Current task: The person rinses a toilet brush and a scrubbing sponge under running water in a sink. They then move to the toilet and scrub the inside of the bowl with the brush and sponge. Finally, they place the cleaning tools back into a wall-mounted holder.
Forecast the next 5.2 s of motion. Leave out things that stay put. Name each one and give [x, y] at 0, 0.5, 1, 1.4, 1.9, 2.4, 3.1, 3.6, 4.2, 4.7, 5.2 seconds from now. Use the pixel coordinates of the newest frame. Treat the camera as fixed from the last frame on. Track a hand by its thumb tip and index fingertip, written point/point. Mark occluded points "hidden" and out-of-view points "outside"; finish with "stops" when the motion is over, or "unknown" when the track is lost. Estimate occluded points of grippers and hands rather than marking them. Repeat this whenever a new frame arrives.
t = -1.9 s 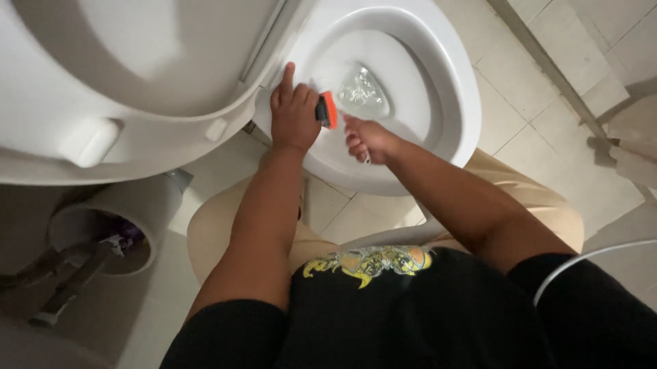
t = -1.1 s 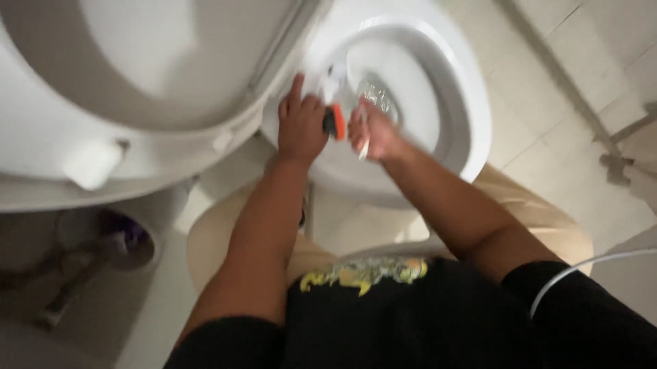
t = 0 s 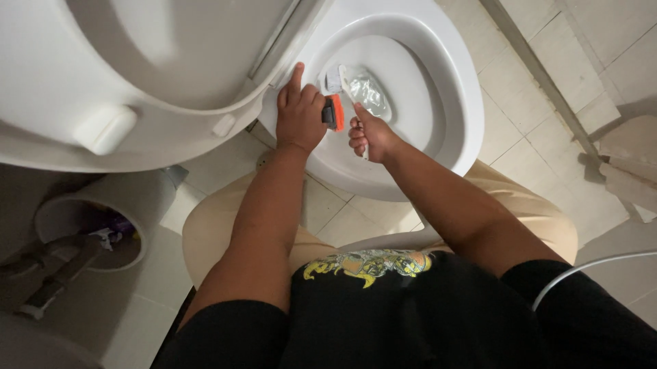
white toilet brush: [351, 97] [356, 94] [377, 65] [396, 50] [418, 70] [432, 92] [391, 115] [361, 132] [366, 139] [352, 109] [350, 123]
right hand: [355, 104]/[358, 126] [373, 123]/[366, 102] [396, 84]/[393, 84] [415, 70]/[408, 66] [434, 91]/[424, 77] [445, 117]/[440, 111] [409, 123]/[407, 123] [369, 147]/[378, 143] [372, 144]/[384, 145] [358, 123]/[369, 138] [355, 131]/[363, 141]

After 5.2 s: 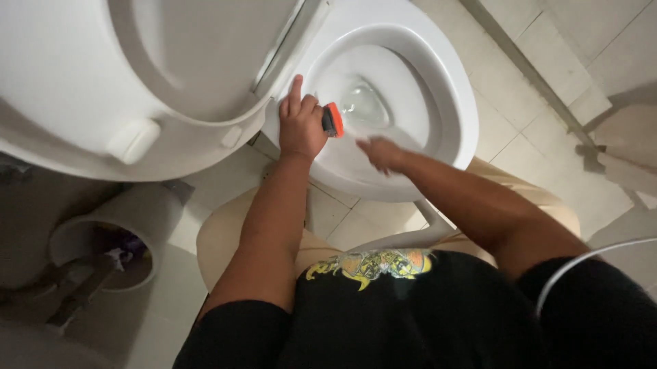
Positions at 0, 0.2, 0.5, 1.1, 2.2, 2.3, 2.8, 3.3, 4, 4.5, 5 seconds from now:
white toilet brush: [351, 136] [349, 149] [357, 156] [344, 131] [401, 97] [394, 68] [342, 98] [368, 69] [441, 68] [436, 114] [373, 161]
orange scrubbing sponge with black handle: [333, 120] [330, 123] [330, 124] [328, 123] [332, 150] [342, 154] [365, 168] [351, 151] [353, 148] [346, 145] [350, 152]
left hand: [322, 111]/[318, 113] [321, 115]/[318, 114] [321, 121]/[318, 113] [318, 126]/[317, 113] [324, 149]/[327, 137] [333, 159]/[334, 141] [354, 174]/[352, 164] [338, 159]/[338, 143] [341, 158]/[340, 143] [339, 157]/[334, 144] [343, 165]/[339, 152]
right hand: [357, 143]/[365, 153] [355, 151]/[372, 177] [363, 161]/[379, 183] [350, 142]/[365, 162] [411, 122]/[419, 112] [397, 100]/[407, 90] [354, 115]/[368, 109] [385, 91]/[398, 85] [443, 94]/[454, 97] [437, 142]/[447, 139] [373, 161]/[367, 147]

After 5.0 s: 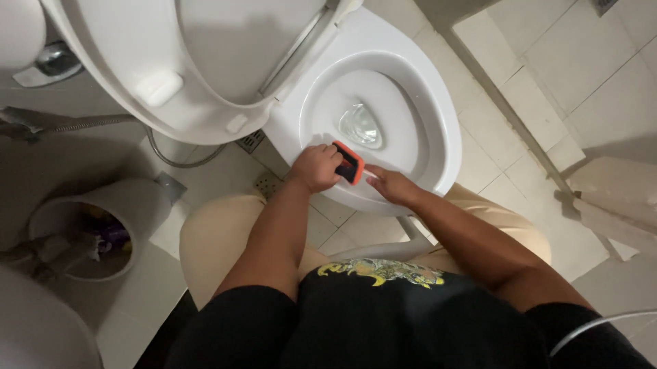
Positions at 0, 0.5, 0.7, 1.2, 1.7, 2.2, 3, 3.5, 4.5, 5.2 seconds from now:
white toilet brush: [368, 173] [373, 170] [352, 137] [358, 133] [360, 139] [358, 139] [402, 173] [371, 161] [360, 171] [416, 140]
orange scrubbing sponge with black handle: [347, 163] [350, 166] [350, 164] [347, 163] [343, 168] [346, 169] [346, 167] [343, 169] [344, 165] [385, 113]
left hand: [339, 175]/[336, 162] [342, 176]/[339, 164] [340, 177]/[338, 163] [337, 176]/[336, 163] [336, 176]/[333, 165] [337, 175]/[334, 164] [337, 179]/[335, 163] [336, 174]/[332, 165] [337, 178]/[333, 164] [395, 137]/[381, 131]
right hand: [368, 172]/[364, 161] [372, 172]/[379, 174] [355, 149]/[363, 149] [360, 147]/[369, 145] [361, 156]/[367, 143] [366, 149]/[369, 146] [400, 182]/[409, 186] [372, 170]/[382, 171] [359, 172]/[362, 183] [407, 155]/[404, 165]

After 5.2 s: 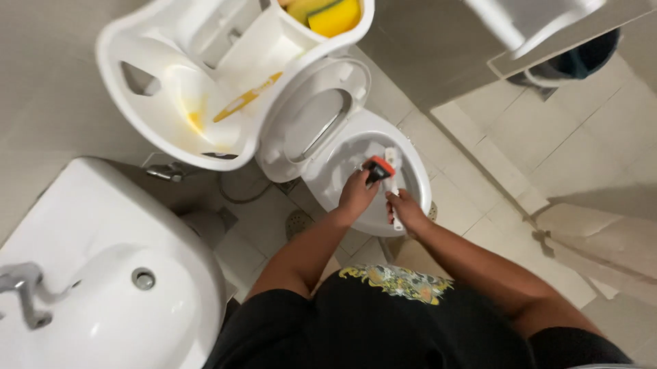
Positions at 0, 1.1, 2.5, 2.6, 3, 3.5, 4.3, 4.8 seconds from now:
white toilet brush: [393, 184] [240, 135] [345, 186] [349, 188] [357, 191] [264, 113] [207, 139] [194, 126]
orange scrubbing sponge with black handle: [378, 169] [178, 78] [204, 108] [204, 108] [204, 108] [172, 96] [76, 60] [262, 118]
left hand: [379, 182]/[372, 179] [185, 103]/[150, 82] [261, 158]/[233, 136] [265, 158]/[238, 136] [271, 164]/[246, 137] [204, 99]/[200, 92] [83, 62]/[44, 22] [240, 112]/[230, 79]
right hand: [388, 193]/[387, 199] [263, 181]/[266, 172] [337, 197]/[343, 198] [342, 197]/[345, 199] [354, 190]/[355, 195] [292, 176]/[291, 148] [219, 166]/[222, 119] [291, 163]/[288, 150]

